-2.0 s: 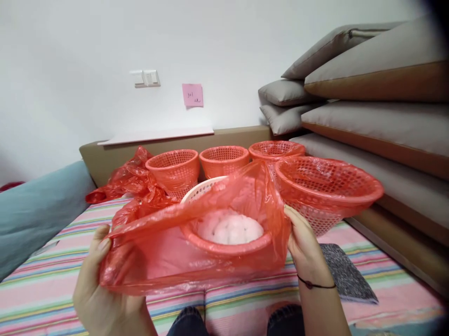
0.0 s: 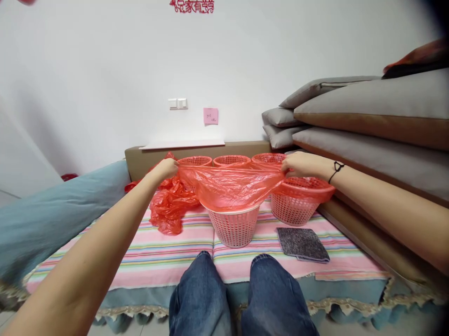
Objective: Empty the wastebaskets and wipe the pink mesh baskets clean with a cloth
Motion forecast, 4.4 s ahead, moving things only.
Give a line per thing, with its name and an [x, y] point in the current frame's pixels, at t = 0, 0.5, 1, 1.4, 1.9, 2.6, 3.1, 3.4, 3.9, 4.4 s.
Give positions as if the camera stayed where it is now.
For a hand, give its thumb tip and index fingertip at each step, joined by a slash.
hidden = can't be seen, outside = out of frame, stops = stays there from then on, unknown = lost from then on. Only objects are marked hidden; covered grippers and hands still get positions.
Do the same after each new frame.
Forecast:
red plastic trash bag with waste: [232, 187] [231, 178] [230, 175] [229, 178] [227, 178] [229, 178] [229, 181] stops
right hand: [288, 174]/[288, 177] [284, 158]/[284, 161] [285, 144]/[283, 148] [284, 155]/[284, 151] unknown

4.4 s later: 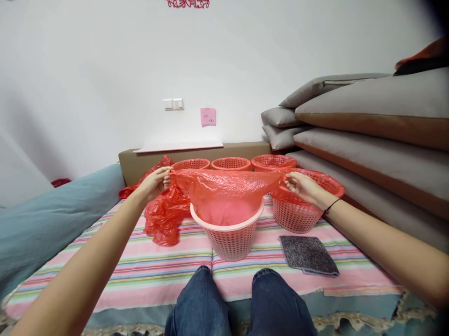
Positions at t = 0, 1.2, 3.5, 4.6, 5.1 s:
red plastic trash bag with waste: [227, 194] [226, 192] outside [233, 227] [231, 243]
left hand: [173, 173]/[171, 169] [180, 170]/[190, 164] [163, 236]/[166, 235] unknown
right hand: [285, 175]/[289, 177] [277, 181]/[277, 184] [378, 222]/[379, 222] [257, 174]/[257, 173] [276, 200]/[280, 201]

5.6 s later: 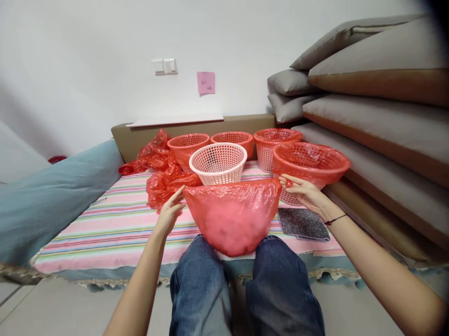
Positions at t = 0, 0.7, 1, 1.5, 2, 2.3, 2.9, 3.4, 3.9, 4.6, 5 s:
red plastic trash bag with waste: [233, 217] [237, 224] [235, 223] [235, 222] [235, 223] [236, 224] [234, 221] [235, 222] [236, 223] [239, 217] [240, 222]
left hand: [185, 201]/[186, 186] [184, 209]/[175, 220] [178, 204]/[180, 207] [185, 210]/[188, 202] [188, 223]/[183, 226] [189, 231]/[182, 229] [190, 214]/[187, 217] [207, 217]/[209, 220] [208, 218]/[210, 221] [200, 190]/[206, 188] [235, 192]/[237, 193]
right hand: [286, 188]/[281, 176] [292, 199]/[294, 198] [292, 204]/[288, 198] [293, 200]/[288, 202] unknown

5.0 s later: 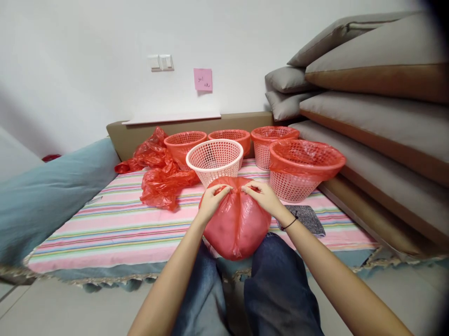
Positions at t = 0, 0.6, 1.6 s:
left hand: [231, 189]/[233, 190] [204, 186]/[207, 191] [197, 183]/[200, 183]
right hand: [243, 188]/[242, 193] [258, 192]/[256, 184] [265, 181]/[270, 182]

